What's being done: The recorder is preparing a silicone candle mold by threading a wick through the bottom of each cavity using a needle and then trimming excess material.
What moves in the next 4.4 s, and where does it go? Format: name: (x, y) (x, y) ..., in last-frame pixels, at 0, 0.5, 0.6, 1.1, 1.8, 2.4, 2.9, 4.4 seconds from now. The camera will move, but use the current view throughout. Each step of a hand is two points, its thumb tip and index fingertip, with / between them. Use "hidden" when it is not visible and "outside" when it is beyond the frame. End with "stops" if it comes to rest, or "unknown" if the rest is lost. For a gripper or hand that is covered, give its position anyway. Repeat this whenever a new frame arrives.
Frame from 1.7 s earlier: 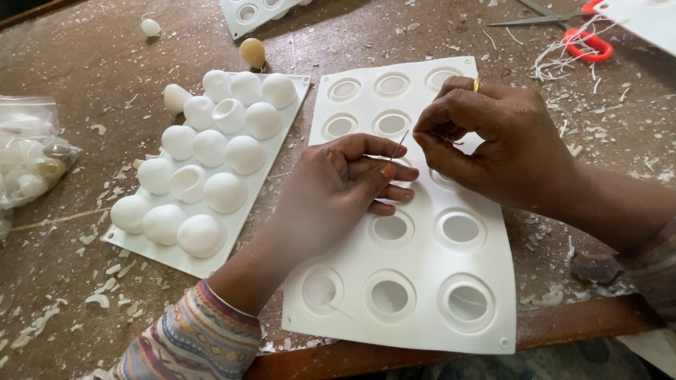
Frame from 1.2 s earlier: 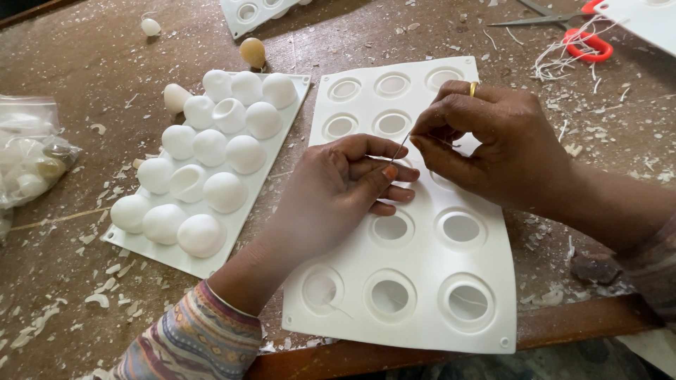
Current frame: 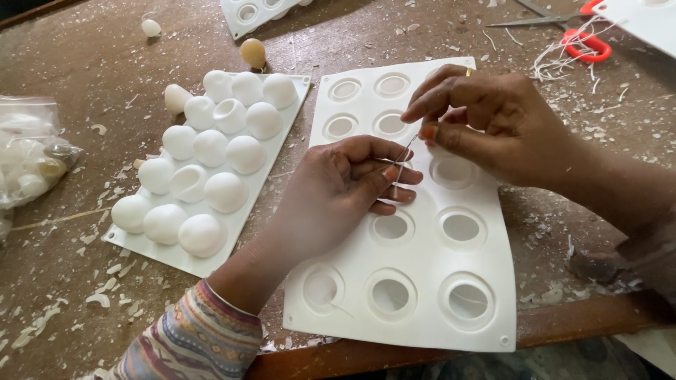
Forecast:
white silicone mold with pointed bud-shaped cavities: (400, 209) (400, 209) (400, 209) (400, 209) (400, 209) (405, 193) (407, 172) (357, 169)
long metal needle: (406, 149) (405, 153) (406, 152) (406, 150) (405, 153) (427, 88) (434, 30) (413, 160)
short white wick: (401, 172) (402, 173) (406, 172) (410, 162) (451, 104) (485, 54) (528, 22) (422, 176)
left hand: (390, 169)/(406, 160) (392, 171)/(406, 162) (393, 171)/(407, 162) (392, 168)/(407, 156) (389, 170)/(401, 152) (357, 169)/(334, 152) (358, 165)/(342, 115) (316, 108)/(336, 125)
right hand: (427, 134)/(412, 120) (426, 147)/(422, 145) (429, 145)/(424, 144) (434, 144)/(427, 142) (416, 165)/(408, 152) (474, 70)/(473, 79) (521, 38)/(514, 60) (441, 161)/(455, 172)

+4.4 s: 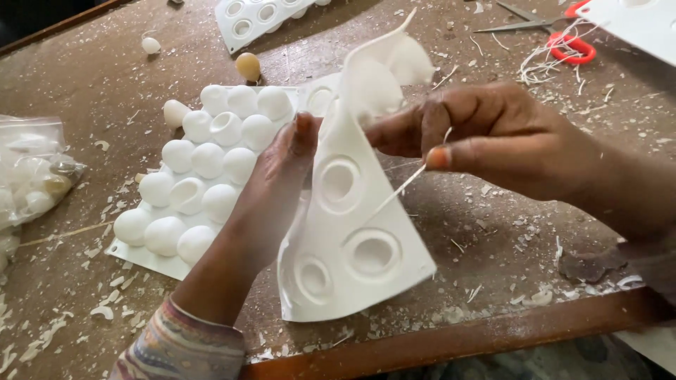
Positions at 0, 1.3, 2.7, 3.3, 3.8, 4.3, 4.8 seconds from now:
white silicone mold with pointed bud-shaped cavities: (349, 174) (336, 173) (334, 174) (338, 174) (342, 180) (339, 179) (359, 191)
long metal needle: (401, 165) (428, 165) (418, 165) (412, 166) (399, 176) (385, 177) (373, 168)
short white wick: (410, 179) (428, 158) (421, 161) (418, 162) (404, 164) (394, 166) hidden
left hand: (308, 118)/(331, 133) (305, 141)/(325, 145) (307, 147)/(331, 147) (317, 150)/(339, 142) (333, 157)/(348, 143) (333, 156)/(346, 136) (357, 172)/(368, 147)
right hand: (428, 164)/(442, 174) (503, 153)/(478, 153) (481, 182)/(452, 166) (464, 178)/(441, 168) (434, 190)/(420, 186) (413, 189)/(404, 189) (400, 192)/(393, 189)

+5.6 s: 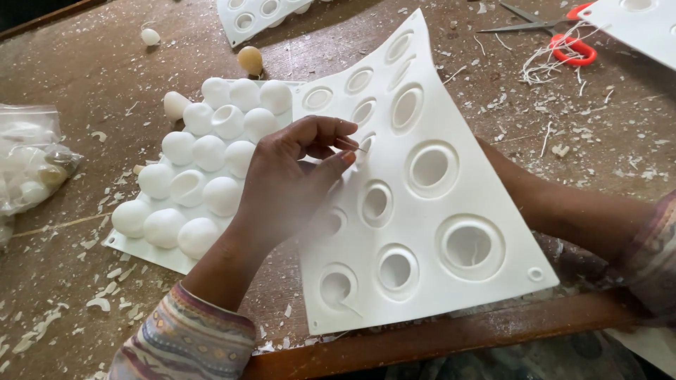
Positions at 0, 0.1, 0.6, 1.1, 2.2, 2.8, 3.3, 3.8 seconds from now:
long metal needle: (357, 148) (360, 149) (365, 157) hidden (388, 107) (384, 109) (382, 116) hidden
left hand: (350, 154)/(354, 135) (357, 162)/(356, 144) (359, 149)/(347, 151) (365, 149)/(355, 141) (350, 173)/(346, 111) (356, 165)/(349, 116) (364, 166)/(355, 117) (317, 150)/(345, 140)
right hand: (420, 187)/(420, 172) (427, 180)/(426, 168) (489, 108)/(486, 102) (364, 171)/(371, 160) (379, 125)/(393, 125) (377, 125)/(384, 126) (374, 132)/(378, 127) (438, 35)/(432, 57)

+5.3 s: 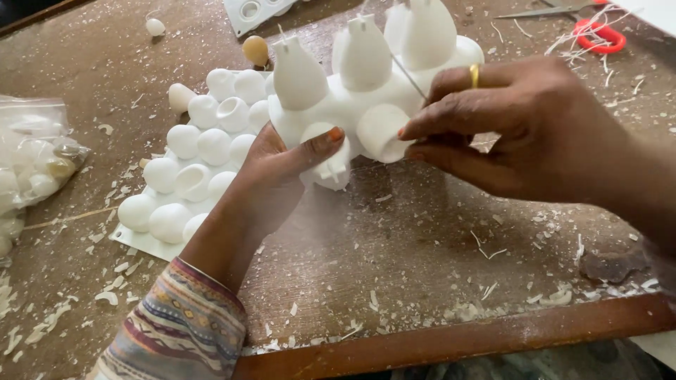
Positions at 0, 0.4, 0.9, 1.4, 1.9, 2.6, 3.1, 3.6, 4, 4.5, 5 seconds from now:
white silicone mold with pointed bud-shaped cavities: (364, 95) (365, 95) (369, 114) (362, 104) (362, 105) (406, 151) (426, 158) (423, 153) (425, 152) (428, 142) (426, 143)
long metal needle: (414, 84) (415, 78) (406, 111) (425, 106) (419, 139) hidden hidden hidden hidden hidden hidden
red-handled scissors: (576, 13) (576, 13) (576, 13) (576, 13) (576, 13) (576, 13) (576, 13) (576, 13) (576, 13) (576, 13) outside
left hand: (332, 137)/(345, 112) (322, 131)/(336, 108) (396, 165)/(393, 138) (365, 129)/(368, 126) (364, 128)/(364, 114) (376, 145)/(381, 121) (375, 209)/(403, 172) (373, 198)/(400, 174) (370, 194)/(399, 165) (371, 193)/(398, 160) (369, 189)/(399, 160)
right hand: (420, 147)/(418, 135) (408, 141)/(404, 123) (419, 154)/(412, 147) (436, 181)/(425, 158) (422, 187)/(421, 172) outside/(562, 29) (578, 41)/(550, 35) (582, 5)/(581, 8) (597, 1)/(591, 1) outside outside

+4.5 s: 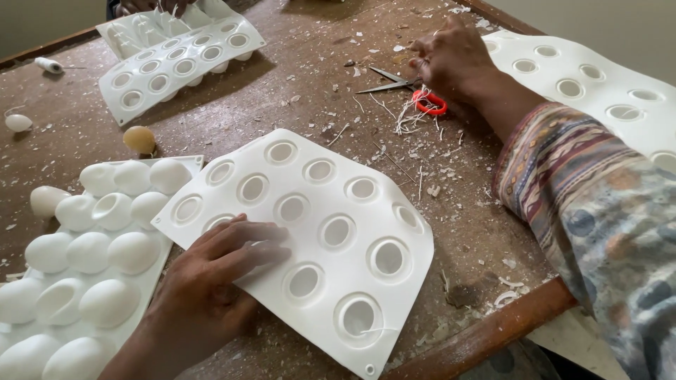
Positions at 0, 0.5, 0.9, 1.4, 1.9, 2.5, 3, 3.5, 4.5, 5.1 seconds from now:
white silicone mold with pointed bud-shaped cavities: (312, 227) (310, 227) (313, 226) (277, 205) (264, 210) (257, 225) stops
short white wick: hidden hidden hidden (295, 250) hidden hidden (268, 213) (273, 214) stops
red-handled scissors: (412, 83) (406, 58) (399, 33) (392, 149) (392, 153) (417, 156) (406, 135) (402, 146) (329, 103) (380, 99)
left hand: (265, 285)/(285, 251) (264, 280)/(286, 248) (262, 272)/(285, 241) (201, 212)/(223, 214) (288, 251)/(266, 185) (279, 228)/(266, 214) (265, 224)/(267, 210) (277, 231)/(265, 211) (263, 225)/(263, 212) (282, 217)/(268, 197)
right hand: (409, 74)/(414, 56) (400, 68)/(403, 65) (408, 39)/(404, 30) (394, 150)/(383, 143) (408, 180)/(413, 151) (438, 171)/(442, 142) (430, 146)/(436, 126) (421, 167)/(415, 126) (368, 124)/(347, 67) (406, 154)/(398, 106)

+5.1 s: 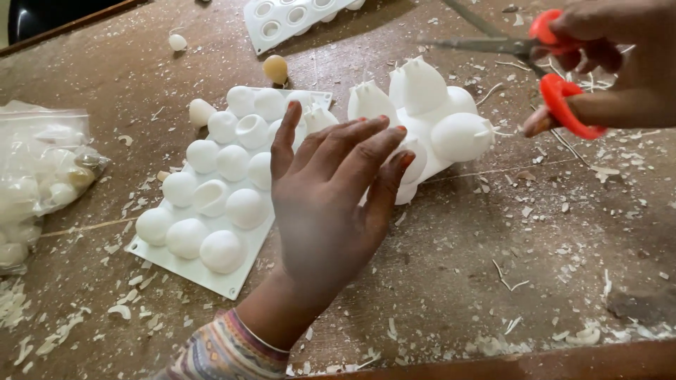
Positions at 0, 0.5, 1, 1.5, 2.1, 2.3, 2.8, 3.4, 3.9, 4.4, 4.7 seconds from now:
white silicone mold with pointed bud-shaped cavities: (404, 132) (404, 132) (404, 132) (404, 132) (404, 132) (404, 132) (430, 139) (432, 158) stops
red-handled scissors: (525, 49) (515, 125) (507, 139) (488, 131) (490, 135) (499, 121) (569, 115) (578, 140) (545, 140) (549, 132) (581, 56)
left hand: (407, 158)/(396, 135) (393, 151)/(386, 146) (394, 154)/(391, 149) (402, 153)/(399, 151) (404, 153)/(400, 153) (404, 151)/(391, 157) (473, 174)/(458, 160) (492, 136)/(484, 141) (496, 137)/(482, 138) (499, 120)/(473, 117) (371, 60)/(367, 37)
right hand: (541, 120)/(547, 59) (554, 157)/(568, 107) (552, 156)/(551, 113) (542, 158)/(540, 103) (539, 157)/(532, 110) (541, 145)/(545, 103) (598, 152)/(607, 103) (609, 177)/(628, 124) (575, 175)/(596, 120) (579, 158)/(591, 120) (570, 134)/(628, 66)

